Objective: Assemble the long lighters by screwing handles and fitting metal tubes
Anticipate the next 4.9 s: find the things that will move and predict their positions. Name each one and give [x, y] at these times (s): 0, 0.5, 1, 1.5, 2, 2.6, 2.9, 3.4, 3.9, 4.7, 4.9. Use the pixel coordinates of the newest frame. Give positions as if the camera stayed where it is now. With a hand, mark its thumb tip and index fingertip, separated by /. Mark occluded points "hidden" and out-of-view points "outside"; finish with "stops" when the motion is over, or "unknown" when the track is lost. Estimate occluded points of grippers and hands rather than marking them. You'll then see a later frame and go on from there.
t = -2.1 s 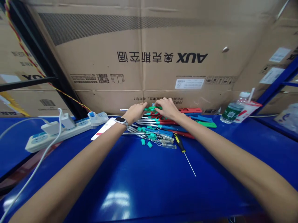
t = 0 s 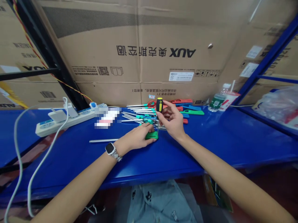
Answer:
green long lighter: [149, 135] [149, 136] [149, 136] [149, 135] [149, 135] [137, 137] stops
black and yellow screwdriver: [159, 108] [159, 112] [157, 111] [160, 113] [160, 111] [155, 115] [152, 113] stops
left hand: [157, 139]/[154, 135] [157, 139]/[154, 136] [157, 140]/[155, 136] [156, 139]/[155, 133] [156, 140]/[154, 133] [160, 106]/[163, 105] [161, 108]/[155, 105] [162, 108]/[152, 108] [160, 107]/[153, 107] [160, 110]/[153, 107] [159, 109]/[157, 106]
right hand: [157, 113]/[160, 100] [156, 118]/[159, 106] [152, 120]/[158, 119] [149, 119]/[157, 117] [152, 118]/[154, 119] [143, 122]/[150, 124] [145, 121]/[154, 121] [146, 121]/[153, 119] [145, 121]/[152, 119] [146, 121]/[151, 119] [147, 121]/[151, 123]

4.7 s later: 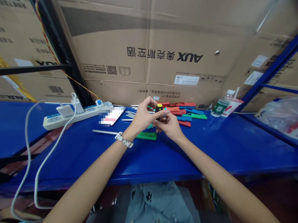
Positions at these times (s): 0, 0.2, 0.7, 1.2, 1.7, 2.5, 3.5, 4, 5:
green long lighter: [144, 136] [144, 136] [144, 136] [144, 136] [144, 136] [144, 136] [156, 133] [158, 120] [160, 131]
black and yellow screwdriver: [159, 111] [158, 112] [160, 113] [159, 112] [159, 112] [168, 109] [178, 129] [175, 127] [175, 127]
left hand: [166, 111]/[159, 108] [165, 110]/[163, 107] [163, 108]/[163, 110] [164, 112]/[160, 110] [163, 113]/[157, 107] [154, 121]/[153, 122] [159, 129]/[157, 130] [166, 111]/[161, 116] [148, 115]/[145, 121]
right hand: [152, 121]/[156, 120] [152, 121]/[155, 123] [153, 122]/[154, 122] [152, 122]/[154, 123] [152, 122]/[155, 120] [161, 116]/[160, 118] [169, 124]/[174, 125] [159, 116]/[158, 115] [161, 111]/[160, 113]

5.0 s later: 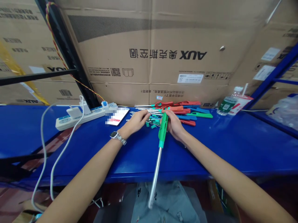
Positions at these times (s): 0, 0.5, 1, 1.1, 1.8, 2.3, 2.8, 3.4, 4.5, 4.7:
green long lighter: [163, 130] [164, 113] [160, 127] [159, 127] [154, 126] [155, 125] [156, 130] [162, 145] [167, 130] [165, 129]
left hand: [151, 115]/[148, 120] [155, 113]/[153, 114] [154, 108]/[155, 113] [153, 107]/[155, 112] [149, 106]/[153, 116] [151, 107]/[154, 116] [154, 105]/[157, 116] [155, 107]/[159, 116] [154, 113]/[154, 116] [161, 117]/[160, 116]
right hand: [164, 111]/[163, 112] [174, 111]/[175, 111] [153, 120]/[153, 122] [152, 119]/[153, 122] [148, 120]/[147, 120] [151, 121]/[148, 117] [151, 119]/[149, 119] [151, 115]/[152, 122] [155, 105]/[157, 113] [152, 102]/[153, 111]

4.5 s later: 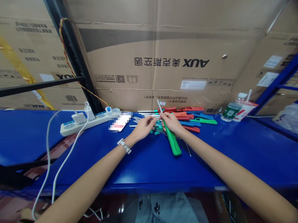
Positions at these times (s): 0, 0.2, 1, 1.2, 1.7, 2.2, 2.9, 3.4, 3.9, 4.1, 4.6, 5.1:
green long lighter: [171, 138] [169, 136] [163, 122] [165, 129] [161, 125] [161, 124] [161, 124] [162, 121] [177, 116] [181, 113] [187, 103] [189, 105]
lighter core with metal tube and clear tank: hidden hidden [171, 133] [170, 133] [164, 136] [166, 137] stops
left hand: [157, 120]/[157, 122] [165, 124]/[163, 123] [158, 119]/[158, 120] [160, 120]/[157, 124] [153, 113]/[151, 117] [151, 112]/[151, 115] [151, 112]/[150, 114] [153, 112]/[148, 116] [167, 110]/[163, 113] [175, 112]/[172, 111] [178, 105]/[179, 105] [178, 106]/[179, 107]
right hand: [158, 112]/[160, 119] [156, 108]/[157, 117] [161, 119]/[158, 118] [163, 115]/[159, 117] [161, 119]/[158, 115] [160, 119]/[156, 113] [160, 120]/[155, 115] [159, 120]/[155, 117] [172, 122]/[165, 112] [180, 120]/[173, 111] [191, 105]/[185, 102] [192, 108]/[187, 104]

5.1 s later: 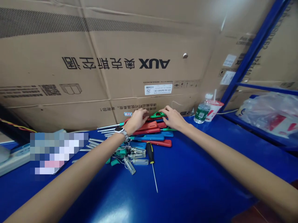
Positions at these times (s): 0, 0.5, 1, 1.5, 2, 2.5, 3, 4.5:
green long lighter: [157, 115] [163, 118] stops
black and yellow screwdriver: [151, 155] [151, 155] [151, 155] [152, 156] [151, 149] [136, 132] [140, 139] [133, 140]
red long lighter: [149, 126] [144, 126] [139, 122] [120, 186] [129, 176] [120, 178] [115, 188] [111, 187]
left hand: [148, 117]/[150, 116] [135, 130]/[137, 126] [132, 128]/[137, 117] [112, 192]/[122, 178] [137, 182]/[135, 175] [131, 180]/[126, 172] [128, 188]/[122, 181] [129, 185]/[124, 176]
right hand: [163, 117]/[158, 112] [149, 128]/[148, 124] [141, 124]/[142, 122] [141, 155]/[142, 156] [150, 156]/[157, 162] [122, 153]/[133, 144] [120, 160]/[130, 152] [108, 166]/[122, 157]

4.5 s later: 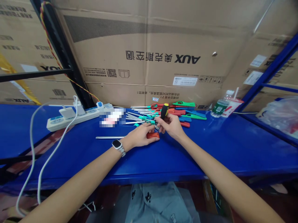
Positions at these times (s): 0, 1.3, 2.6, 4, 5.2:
left hand: [160, 139]/[155, 136] [163, 111]/[164, 109] [171, 112]/[161, 111] [169, 113]/[160, 110] [167, 112]/[162, 110]

